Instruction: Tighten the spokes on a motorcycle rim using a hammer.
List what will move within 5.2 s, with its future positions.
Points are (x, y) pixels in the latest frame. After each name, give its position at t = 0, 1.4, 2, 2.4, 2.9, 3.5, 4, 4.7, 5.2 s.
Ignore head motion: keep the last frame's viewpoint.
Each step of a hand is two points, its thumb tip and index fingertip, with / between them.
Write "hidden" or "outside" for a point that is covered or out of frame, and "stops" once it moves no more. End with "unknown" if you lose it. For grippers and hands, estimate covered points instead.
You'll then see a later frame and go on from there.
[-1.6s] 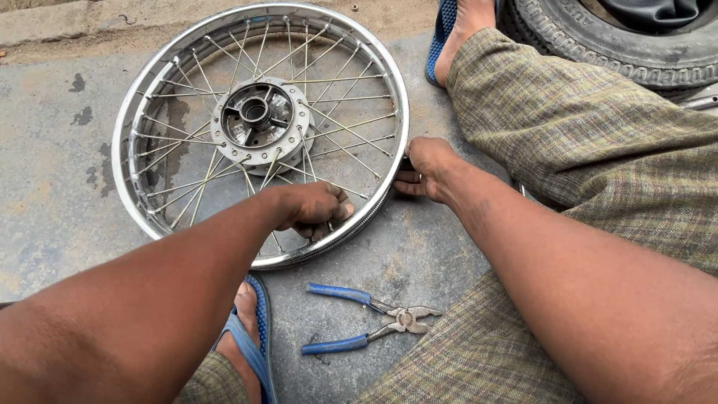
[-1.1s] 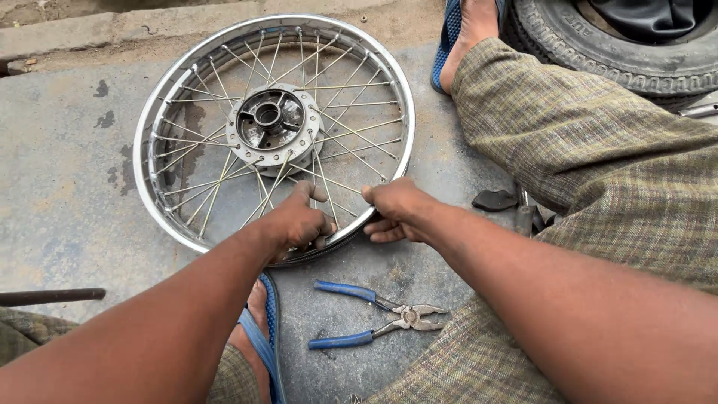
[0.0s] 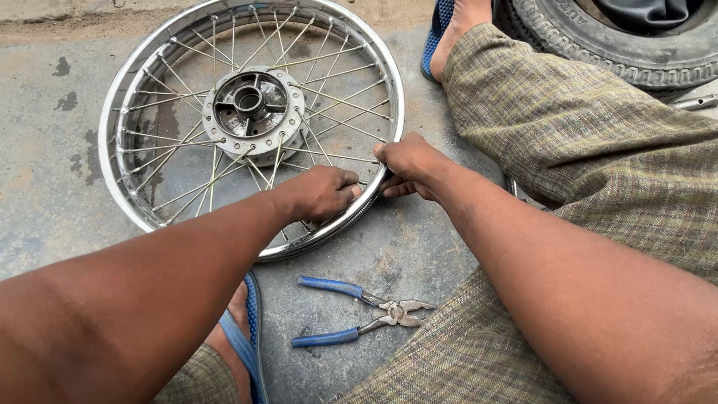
chrome spoked motorcycle wheel rim with hub: (252, 119) (253, 120) (252, 120) (257, 117) (257, 120) (263, 118) (268, 118) (253, 119) (251, 122)
left hand: (362, 190)/(356, 195) (376, 175)/(363, 193) (364, 176)/(353, 181) (343, 202)/(348, 192) (357, 195)/(354, 194) (357, 202)/(358, 192) (332, 211)/(329, 202) (357, 194)/(355, 206) (364, 190)/(357, 205)
right hand: (375, 149)/(383, 162) (382, 137)/(392, 154) (382, 139)/(392, 154) (386, 138)/(395, 154) (386, 138)/(395, 153) (388, 139)/(395, 156) (384, 157)/(390, 176) (386, 138)/(396, 153) (384, 140)/(395, 155)

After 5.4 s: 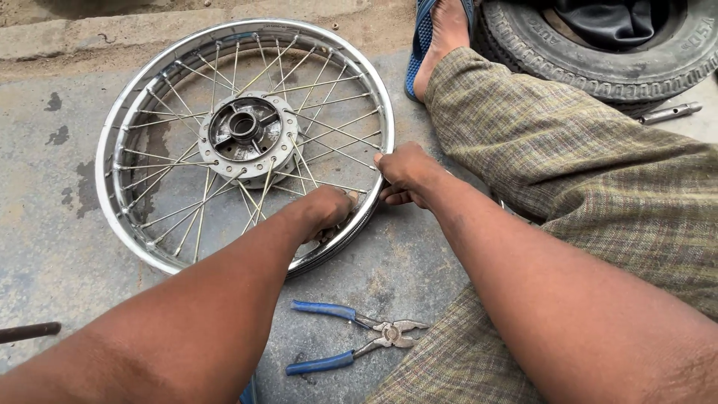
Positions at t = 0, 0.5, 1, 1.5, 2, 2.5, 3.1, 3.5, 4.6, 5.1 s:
chrome spoked motorcycle wheel rim with hub: (247, 143) (256, 143) (257, 141) (255, 142) (257, 141) (256, 145) (255, 141) (254, 144) (262, 134) (260, 134)
left hand: (353, 203)/(352, 220) (344, 221)/(336, 199) (347, 220)/(311, 199) (343, 222)/(314, 201) (320, 237)/(308, 220) (330, 238)/(296, 227) (322, 238)/(303, 224) (332, 232)/(299, 217) (361, 209)/(351, 212) (355, 206)/(347, 213)

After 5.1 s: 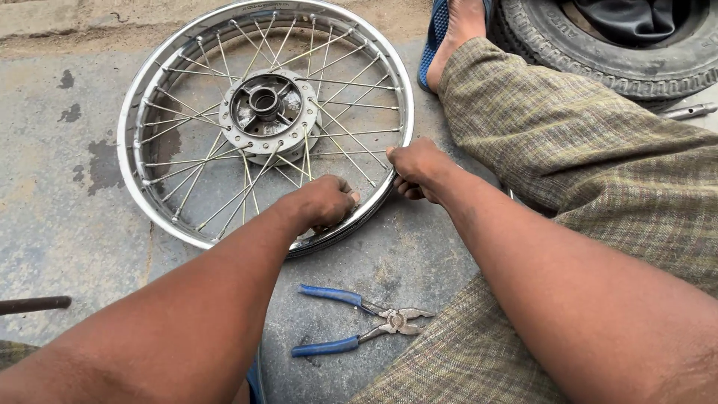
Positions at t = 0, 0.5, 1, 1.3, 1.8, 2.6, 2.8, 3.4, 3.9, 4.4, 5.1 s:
chrome spoked motorcycle wheel rim with hub: (267, 119) (280, 111) (257, 123) (259, 123) (260, 121) (263, 125) (265, 123) (261, 130) (258, 130) (270, 125) (264, 123)
left hand: (360, 196)/(351, 202) (339, 214)/(336, 195) (358, 197)/(351, 212) (359, 194)/(357, 210) (366, 193)/(363, 200) (351, 213)/(307, 193) (343, 214)/(316, 189) (355, 214)/(315, 202) (348, 214)/(340, 221) (330, 219)/(337, 209) (362, 201)/(355, 211)
right hand: (388, 149)/(396, 170) (383, 180)/(387, 192) (380, 154)/(389, 165) (380, 154)/(390, 168) (381, 154)/(393, 169) (382, 157)/(396, 169) (382, 157)/(393, 169) (383, 161)/(397, 171) (379, 160)/(391, 172) (376, 180)/(387, 191) (387, 146)/(398, 158)

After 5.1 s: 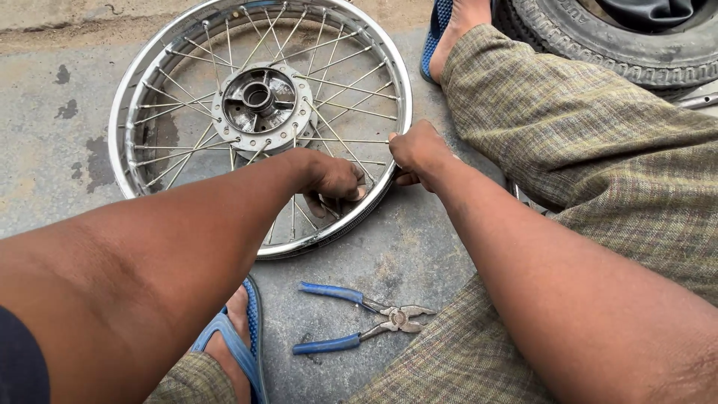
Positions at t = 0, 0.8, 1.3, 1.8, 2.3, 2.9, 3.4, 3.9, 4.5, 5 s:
chrome spoked motorcycle wheel rim with hub: (261, 117) (260, 120) (265, 118) (264, 117) (265, 116) (265, 121) (266, 121) (262, 120) (275, 109) (267, 112)
left hand: (366, 193)/(359, 204) (360, 195)/(350, 208) (367, 192)/(355, 204) (367, 192)/(357, 206) (342, 213)/(338, 200) (348, 210)/(339, 212) (350, 206)/(340, 206) (346, 210)/(337, 202) (353, 205)/(355, 197) (361, 195)/(349, 215)
right hand: (389, 136)/(401, 147) (389, 139)/(406, 143) (391, 139)/(408, 145) (391, 140)/(405, 147) (393, 138)/(412, 142) (394, 137)/(408, 143) (395, 140)/(412, 142) (382, 160)/(396, 177) (400, 140)/(408, 151) (398, 143)/(406, 150)

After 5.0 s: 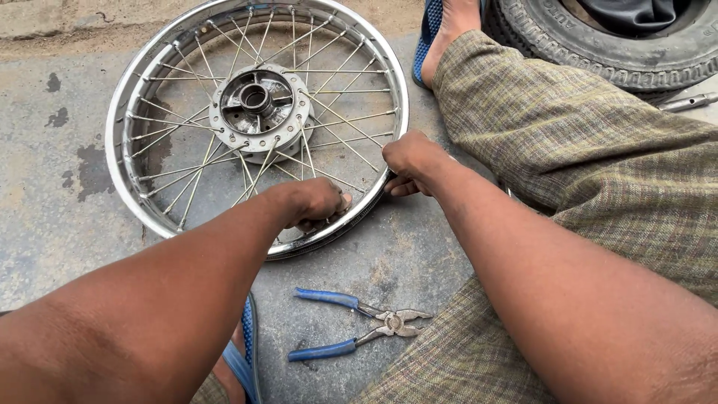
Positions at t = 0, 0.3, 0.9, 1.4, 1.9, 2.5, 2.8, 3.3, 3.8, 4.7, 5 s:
left hand: (352, 200)/(340, 219) (347, 201)/(344, 220) (352, 201)/(349, 211) (338, 215)/(325, 186) (357, 190)/(325, 174) (365, 185)/(356, 193) (366, 182)/(364, 178) (357, 183)/(352, 176) (364, 189)/(360, 199) (360, 177)/(355, 196) (359, 194)/(354, 202)
right hand: (387, 148)/(396, 155) (390, 153)/(403, 156) (390, 152)/(402, 155) (376, 175)/(387, 183) (375, 150)/(386, 166) (376, 156)/(381, 182) (377, 158)/(380, 181) (389, 128)/(392, 160) stops

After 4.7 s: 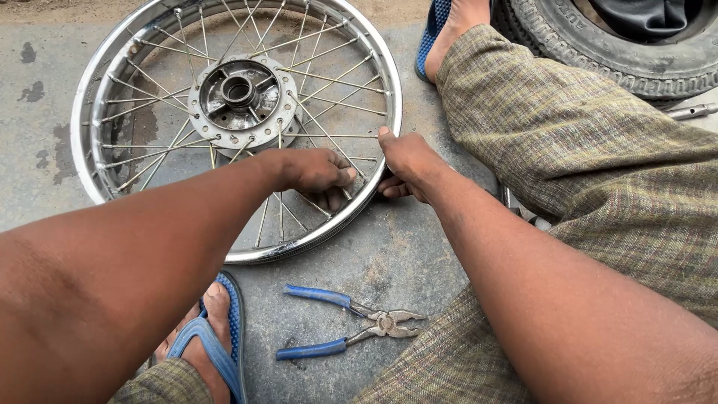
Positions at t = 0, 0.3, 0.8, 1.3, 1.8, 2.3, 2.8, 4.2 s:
chrome spoked motorcycle wheel rim with hub: (240, 111) (240, 111) (251, 115) (251, 112) (251, 114) (255, 112) (251, 115) (247, 114)
left hand: (354, 175)/(348, 194) (352, 193)/(346, 201) (332, 171)/(323, 171) (347, 205)/(335, 208) (339, 205)/(328, 186) (319, 215)/(304, 221) (324, 218)/(316, 225) (363, 184)/(363, 192)

